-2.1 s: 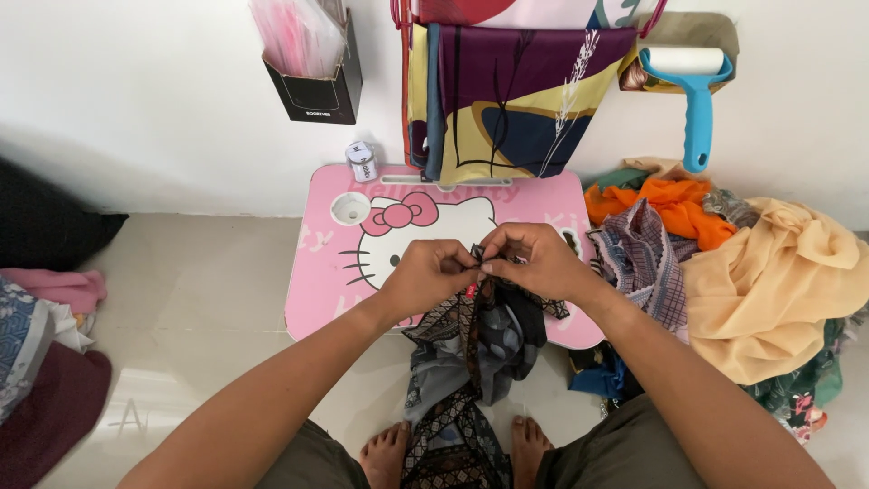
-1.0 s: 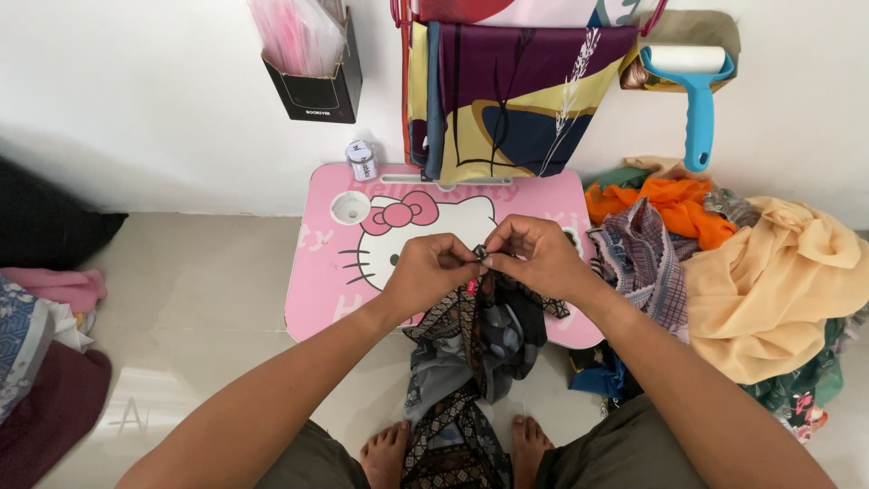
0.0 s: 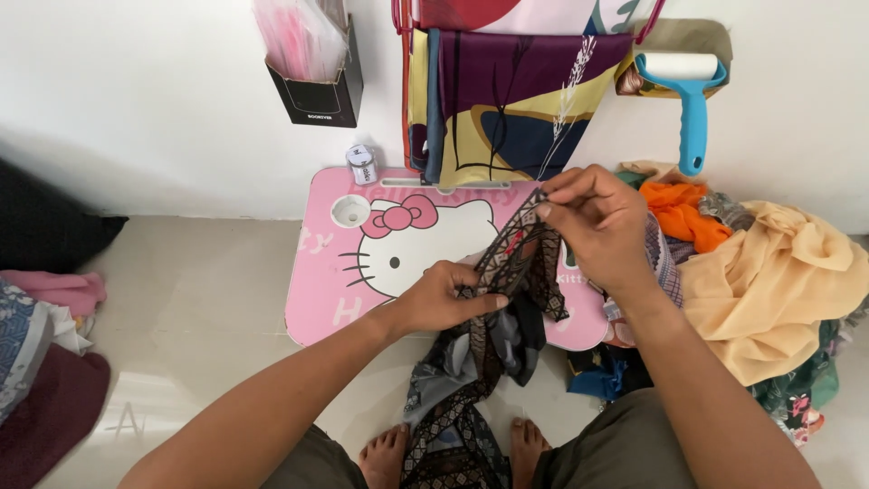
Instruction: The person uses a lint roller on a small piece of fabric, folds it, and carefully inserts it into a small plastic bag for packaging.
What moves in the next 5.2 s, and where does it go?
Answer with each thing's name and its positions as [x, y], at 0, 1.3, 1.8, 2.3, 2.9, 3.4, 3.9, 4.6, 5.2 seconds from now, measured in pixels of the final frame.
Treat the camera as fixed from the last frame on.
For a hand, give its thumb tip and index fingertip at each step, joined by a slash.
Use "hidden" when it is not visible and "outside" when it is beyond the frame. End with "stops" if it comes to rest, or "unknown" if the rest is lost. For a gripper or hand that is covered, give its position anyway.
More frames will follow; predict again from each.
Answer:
dark grey patterned scarf with brown border: [482, 342] [525, 235] [551, 219] [594, 251] [595, 259] [551, 259] [484, 297] [473, 319] [471, 325]
left hand: [504, 295]/[467, 319] [445, 244]/[452, 231] [435, 219]/[430, 188] [466, 274]/[481, 267] [486, 308]/[475, 307] [426, 229]/[418, 248] [446, 236]/[431, 266] [468, 254]/[470, 248] [462, 253]/[464, 260]
right hand: [541, 208]/[557, 204] outside outside unknown

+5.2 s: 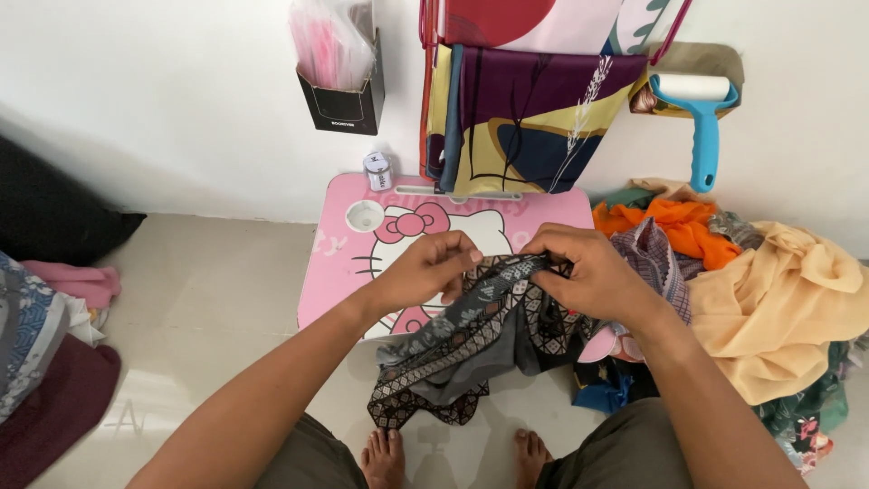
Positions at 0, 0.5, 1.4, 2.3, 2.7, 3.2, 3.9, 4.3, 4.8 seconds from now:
dark grey patterned scarf with brown border: [482, 330] [479, 327] [529, 305] [538, 316] [528, 309] [522, 310] [497, 346] [515, 331] [548, 313]
left hand: [475, 260]/[476, 268] [460, 259]/[476, 254] [478, 282]/[508, 268] [523, 307]/[510, 305] [493, 288]/[476, 299] [468, 265]/[473, 249] [486, 291]/[486, 279] [483, 297]/[498, 278] [495, 325]/[500, 292]
right hand: [538, 272]/[526, 266] [540, 274]/[522, 252] [614, 203]/[610, 195] [574, 221]/[565, 213] [596, 220]/[587, 208] [604, 227]/[598, 213] [504, 289]/[506, 281] [565, 253]/[576, 246] [644, 205]/[664, 203]

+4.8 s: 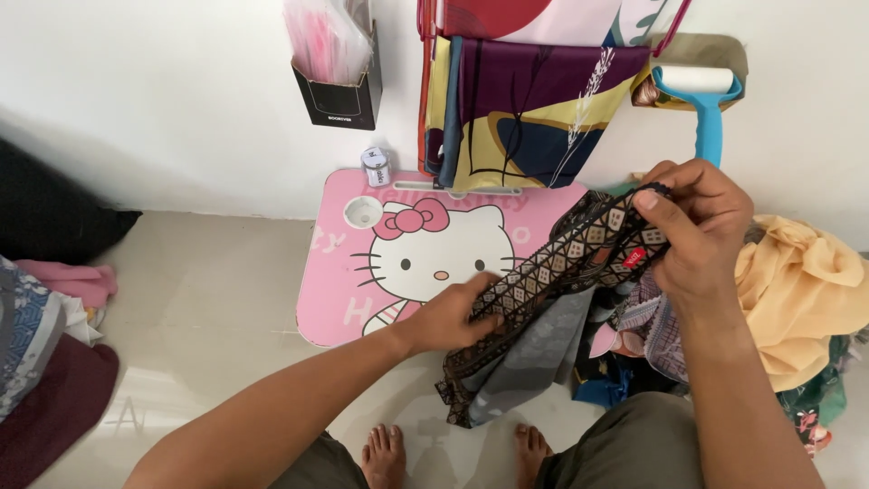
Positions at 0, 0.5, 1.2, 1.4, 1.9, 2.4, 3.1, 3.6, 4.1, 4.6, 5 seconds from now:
dark grey patterned scarf with brown border: [546, 310] [549, 300] [540, 285] [539, 287] [548, 288] [549, 297] [545, 296] [516, 297] [491, 339] [493, 319] [497, 302]
left hand: [493, 322]/[498, 288] [479, 314]/[463, 317] [451, 267]/[441, 271] [455, 279]/[452, 253] [470, 307]/[487, 270] [481, 332]/[476, 323] [456, 316]/[438, 317] [428, 260]/[435, 246] [465, 295]/[474, 286] [434, 300]/[422, 299] [423, 262]/[415, 266]
right hand: [643, 200]/[663, 198] [668, 176]/[684, 171] [687, 164]/[704, 169] [683, 166]/[703, 171] [651, 177]/[675, 181] [649, 182]/[672, 184] [688, 168]/[707, 171] [645, 185]/[657, 177] [472, 307]/[472, 292] [535, 243]/[539, 242] [558, 225]/[563, 228]

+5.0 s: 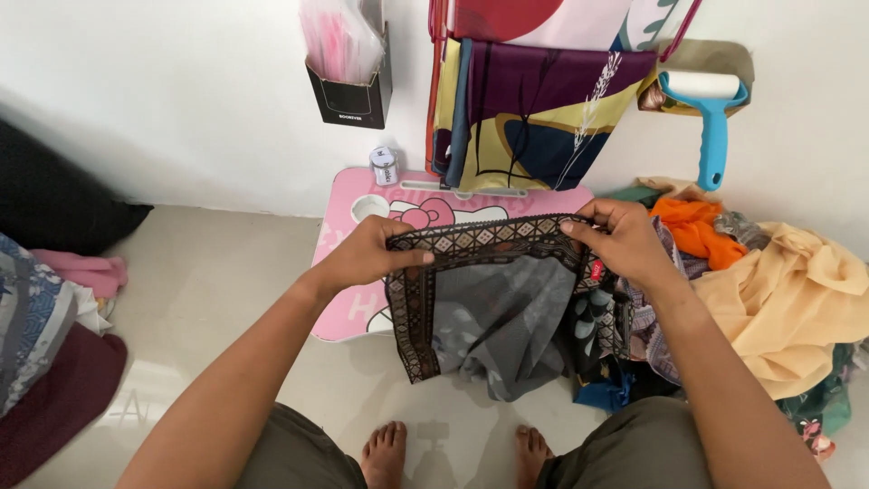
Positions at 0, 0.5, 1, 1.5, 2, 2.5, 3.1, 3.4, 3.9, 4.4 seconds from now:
dark grey patterned scarf with brown border: [502, 302] [502, 319] [507, 335] [510, 331] [506, 330] [506, 332] [502, 332] [503, 327] stops
left hand: [430, 260]/[422, 264] [465, 268]/[457, 277] [472, 258]/[476, 280] [467, 254]/[474, 276] [463, 257]/[465, 279] [474, 287]/[467, 302] [469, 285]/[470, 294] [469, 278]/[468, 288] [489, 298]/[499, 299] [482, 285]/[495, 285]
right hand: [565, 227]/[569, 231] [516, 252]/[519, 236] [477, 274]/[477, 267] [484, 270]/[487, 267] [485, 274]/[484, 272] [484, 277]/[483, 275] [485, 277]/[482, 261] [522, 268]/[504, 219] [504, 274]/[496, 213] [510, 264]/[512, 233]

